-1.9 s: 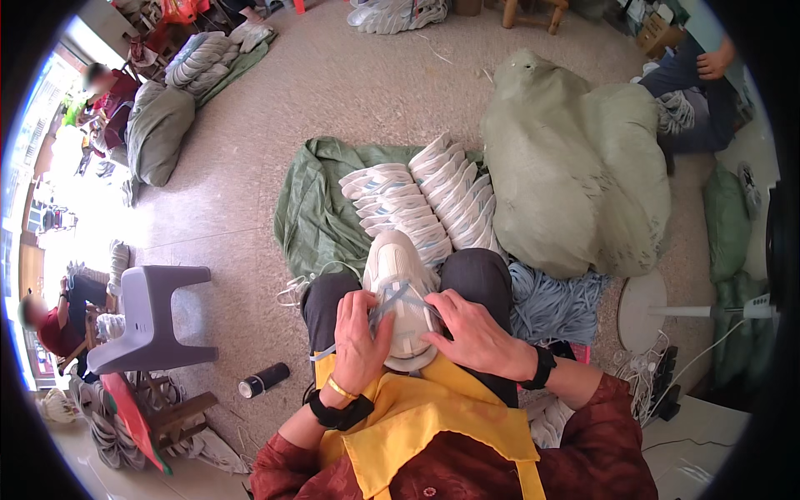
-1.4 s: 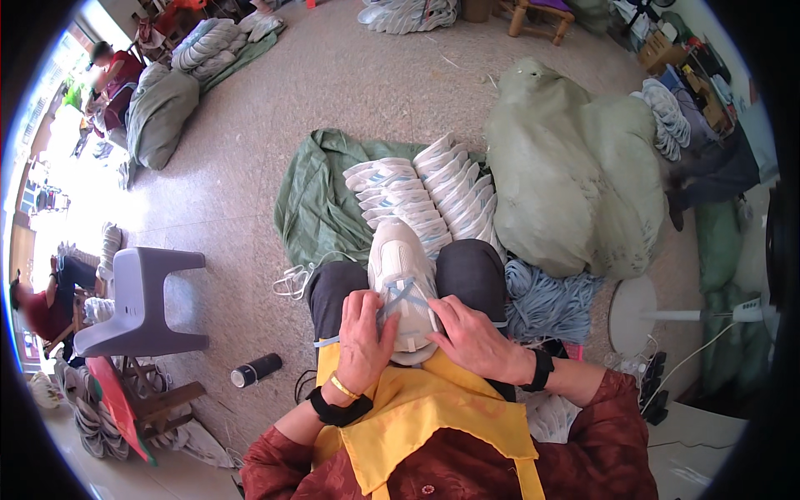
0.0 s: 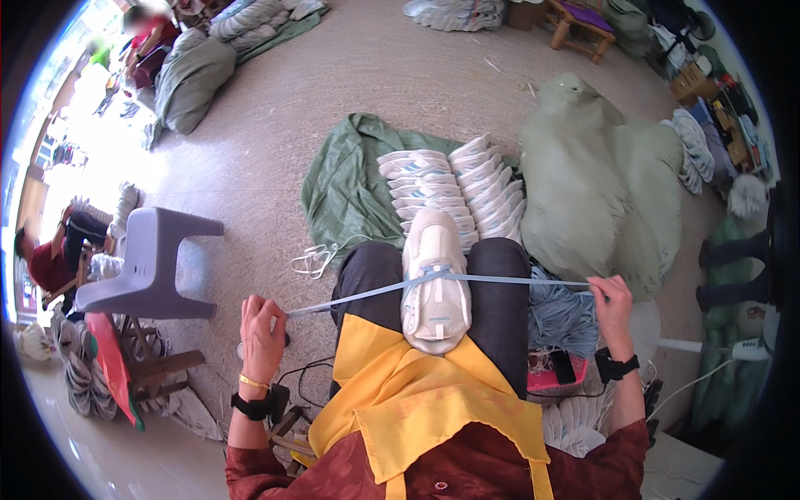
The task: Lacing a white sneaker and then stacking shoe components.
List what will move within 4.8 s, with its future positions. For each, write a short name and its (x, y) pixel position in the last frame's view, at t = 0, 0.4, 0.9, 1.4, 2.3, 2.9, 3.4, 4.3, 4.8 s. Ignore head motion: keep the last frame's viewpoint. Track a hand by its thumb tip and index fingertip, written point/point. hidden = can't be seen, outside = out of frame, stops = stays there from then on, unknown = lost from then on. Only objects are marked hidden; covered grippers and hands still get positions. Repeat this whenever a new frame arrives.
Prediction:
left hand: (280, 316)/(277, 314) (192, 301)/(189, 301) (139, 306)/(137, 306) (126, 298)/(124, 296) (221, 296)/(220, 300) (393, 301)/(384, 300) (401, 300)/(388, 299) (409, 269)/(390, 271) (410, 273)/(393, 276)
right hand: (594, 286)/(594, 279) (630, 290)/(628, 284) (668, 297)/(667, 291) (692, 296)/(692, 293) (602, 280)/(594, 278) (476, 263)/(466, 251) (464, 263)/(457, 246) (458, 265)/(467, 258) (458, 265)/(466, 258)

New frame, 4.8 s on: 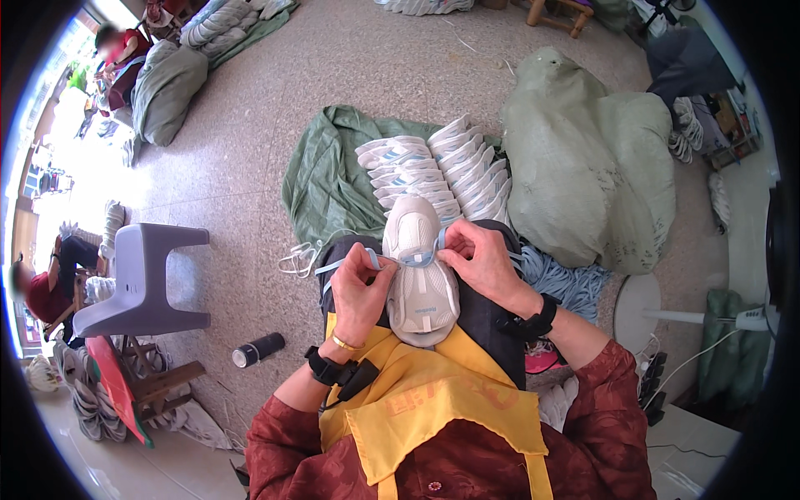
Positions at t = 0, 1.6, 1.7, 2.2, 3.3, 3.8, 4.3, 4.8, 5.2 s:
left hand: (392, 265)/(374, 270) (428, 269)/(397, 258) (426, 268)/(396, 257) (426, 272)/(401, 261) (405, 281)/(399, 264) (400, 279)/(399, 265) (391, 265)/(390, 256) (397, 262)/(396, 267) (176, 314)/(178, 327)
right hand: (440, 253)/(449, 245) (443, 266)/(443, 251) (446, 263)/(443, 250) (450, 268)/(451, 262) (421, 275)/(422, 273) (411, 273)/(414, 265) (444, 295)/(456, 296) (460, 273)/(468, 287) (659, 270)/(661, 279)

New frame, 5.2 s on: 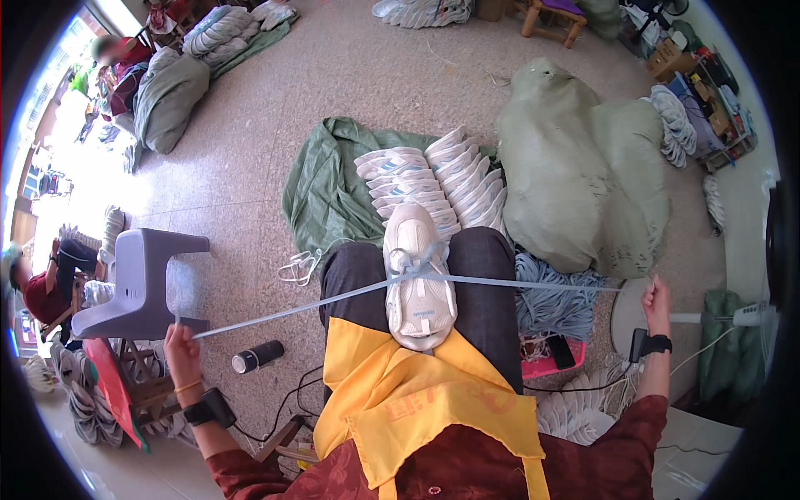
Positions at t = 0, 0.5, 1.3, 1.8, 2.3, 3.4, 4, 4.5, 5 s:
left hand: (175, 320)/(178, 332) (368, 277)/(359, 260) (396, 281)/(394, 282) (402, 286)/(396, 273) (402, 290)/(391, 285) (364, 339)/(352, 333) (377, 344)/(367, 338) (404, 326)/(384, 324) (400, 327)/(388, 326)
right hand: (650, 270)/(652, 279) (472, 275)/(472, 262) (458, 292)/(467, 293) (517, 307)/(522, 311) (435, 274)/(439, 269) (438, 271)/(436, 261) (433, 271)/(436, 264) (431, 257)/(435, 254) (428, 265)/(434, 259)

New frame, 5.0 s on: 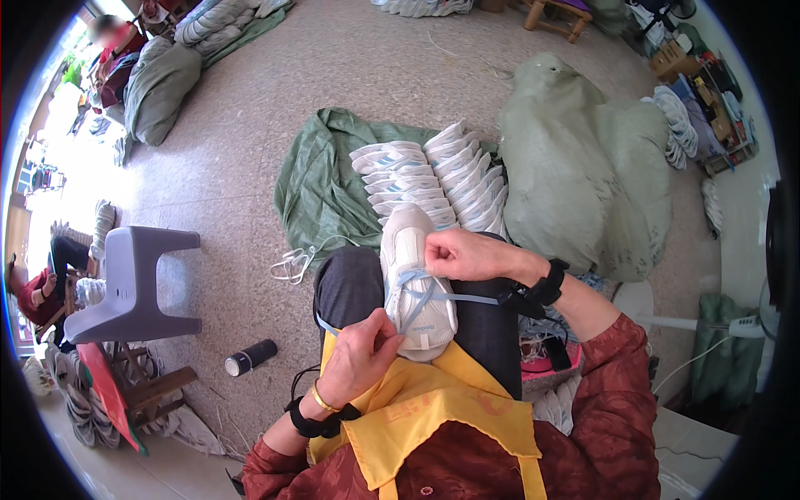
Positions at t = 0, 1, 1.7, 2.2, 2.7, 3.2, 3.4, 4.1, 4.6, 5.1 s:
left hand: (399, 338)/(386, 337) (364, 340)/(356, 336) (357, 304)/(346, 304) (380, 332)/(364, 331) (352, 308)/(343, 313) (308, 330)/(303, 328) (274, 328)/(271, 328) (167, 324)/(164, 326) (136, 329)/(136, 332) (125, 320)/(124, 320)
right hand: (429, 272)/(434, 265) (446, 294)/(447, 281) (452, 289)/(450, 283) (459, 315)/(454, 310) (476, 285)/(474, 282) (534, 284)/(533, 279) (558, 283)/(557, 276) (616, 277)/(615, 273) (640, 275)/(639, 270) (646, 276)/(645, 276)

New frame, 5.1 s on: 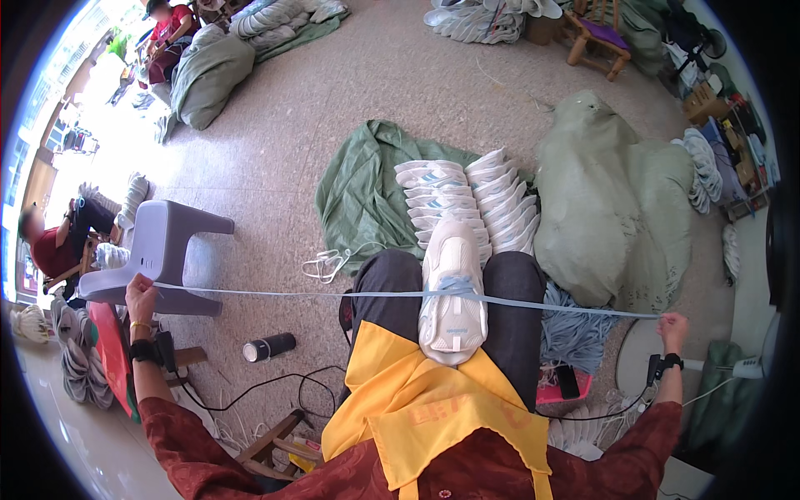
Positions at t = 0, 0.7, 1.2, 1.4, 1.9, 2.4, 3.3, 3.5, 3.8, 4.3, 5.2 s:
left hand: (150, 285)/(149, 285) (354, 346)/(347, 346) (406, 315)/(395, 312) (409, 311)/(398, 308) (410, 304)/(398, 303) (422, 290)/(408, 293) (426, 293)/(413, 294) (428, 294)/(415, 296) (429, 294)/(411, 294) (431, 291)/(423, 291) (435, 303)/(430, 294)
right hand: (663, 316)/(663, 316) (509, 334)/(501, 335) (486, 282)/(481, 276) (484, 285)/(480, 279) (479, 290)/(478, 282) (481, 291)/(486, 285) (480, 290)/(484, 284) (481, 291)/(485, 284) (476, 305)/(484, 291) (481, 296)/(487, 292) (454, 311)/(452, 304)

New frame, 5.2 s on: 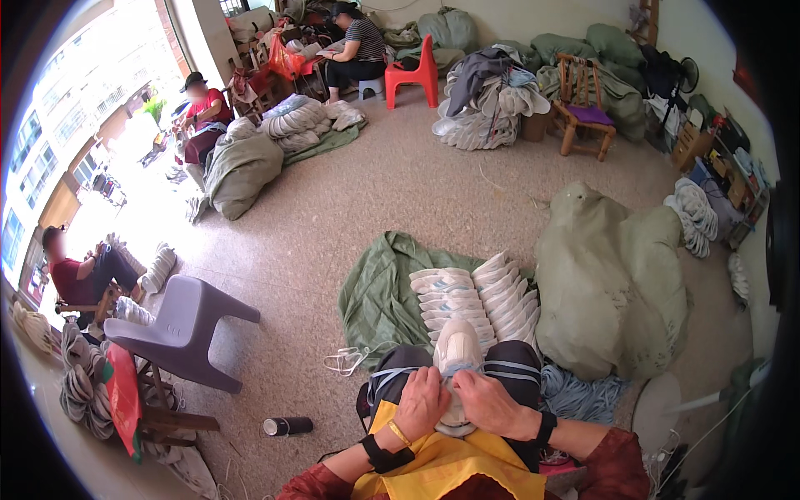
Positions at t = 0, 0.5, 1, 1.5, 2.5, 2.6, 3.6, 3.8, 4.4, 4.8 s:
left hand: (444, 387)/(439, 380) (442, 385)/(440, 380) (450, 379)/(447, 371) (434, 373)/(435, 380) (441, 376)/(431, 371) (442, 377)/(433, 377) (432, 382)/(424, 382) (437, 370)/(431, 377) (442, 394)/(436, 387) (445, 394)/(436, 390)
right hand: (460, 393)/(458, 387) (454, 388)/(451, 381) (483, 389)/(483, 389) (503, 368)/(501, 375) (496, 385)/(499, 380) (496, 385)/(500, 382) (497, 386)/(504, 386) (512, 393)/(519, 393) (525, 382)/(526, 369) (475, 383)/(481, 377)

